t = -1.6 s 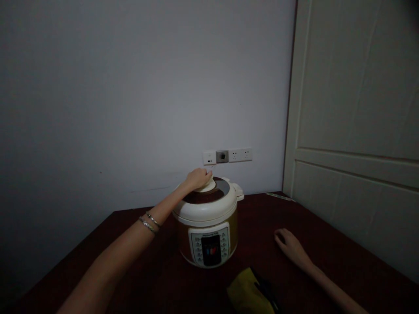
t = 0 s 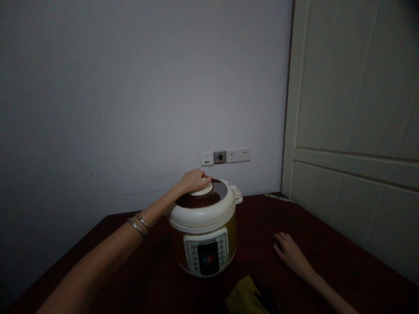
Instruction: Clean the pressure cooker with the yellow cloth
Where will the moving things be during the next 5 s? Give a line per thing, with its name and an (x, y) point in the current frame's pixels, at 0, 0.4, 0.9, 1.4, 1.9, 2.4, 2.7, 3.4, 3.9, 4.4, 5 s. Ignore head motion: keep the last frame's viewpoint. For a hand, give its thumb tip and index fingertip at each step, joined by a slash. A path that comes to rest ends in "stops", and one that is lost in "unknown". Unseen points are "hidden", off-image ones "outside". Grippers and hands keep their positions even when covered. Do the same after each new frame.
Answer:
left hand: (211, 177)/(203, 181) (211, 177)/(203, 181) (211, 178)/(203, 182) (210, 179)/(204, 181) (209, 180)/(204, 182) (209, 181)/(202, 183) (209, 180)/(204, 183) (209, 180)/(210, 176) (150, 174)/(157, 171) (147, 225)/(149, 225) (150, 224)/(152, 224)
right hand: (274, 243)/(271, 240) (275, 243)/(271, 241) (274, 243)/(271, 239) (274, 243)/(271, 240) (274, 244)/(271, 239) (274, 243)/(271, 240) (274, 244)/(271, 239) (274, 242)/(270, 240) (274, 242)/(270, 240) (274, 242)/(271, 240) (244, 181)/(241, 180)

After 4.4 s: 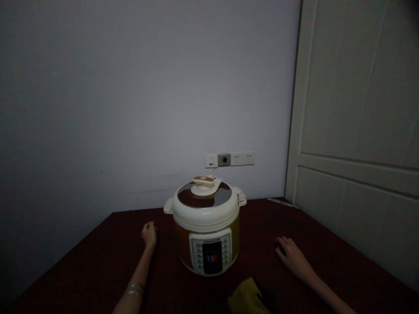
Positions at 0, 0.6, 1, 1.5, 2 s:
white and brown pressure cooker lid: (206, 200) (206, 200) (206, 200) (205, 201) (207, 185)
right hand: (277, 247)/(274, 244) (249, 184)/(245, 183) (192, 182)/(198, 174) (193, 185)/(199, 180) (201, 168)/(206, 168)

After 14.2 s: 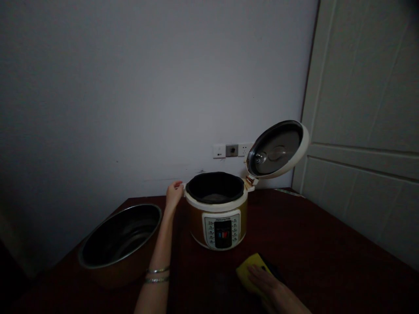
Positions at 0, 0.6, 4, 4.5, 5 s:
yellow cloth: (257, 276) (225, 163) hidden (222, 195) (217, 198)
left hand: (181, 185)/(182, 182) (185, 181)/(186, 178) (190, 180)/(192, 182) stops
right hand: (266, 308)/(246, 282) (232, 167)/(224, 162) unknown

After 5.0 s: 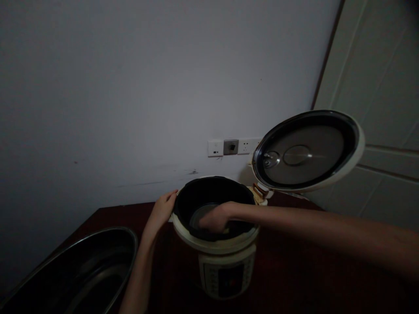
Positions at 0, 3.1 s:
yellow cloth: (221, 229) (224, 218)
left hand: (177, 193)/(182, 193) (187, 190)/(188, 192)
right hand: (211, 232)/(209, 240) (235, 228)/(233, 227)

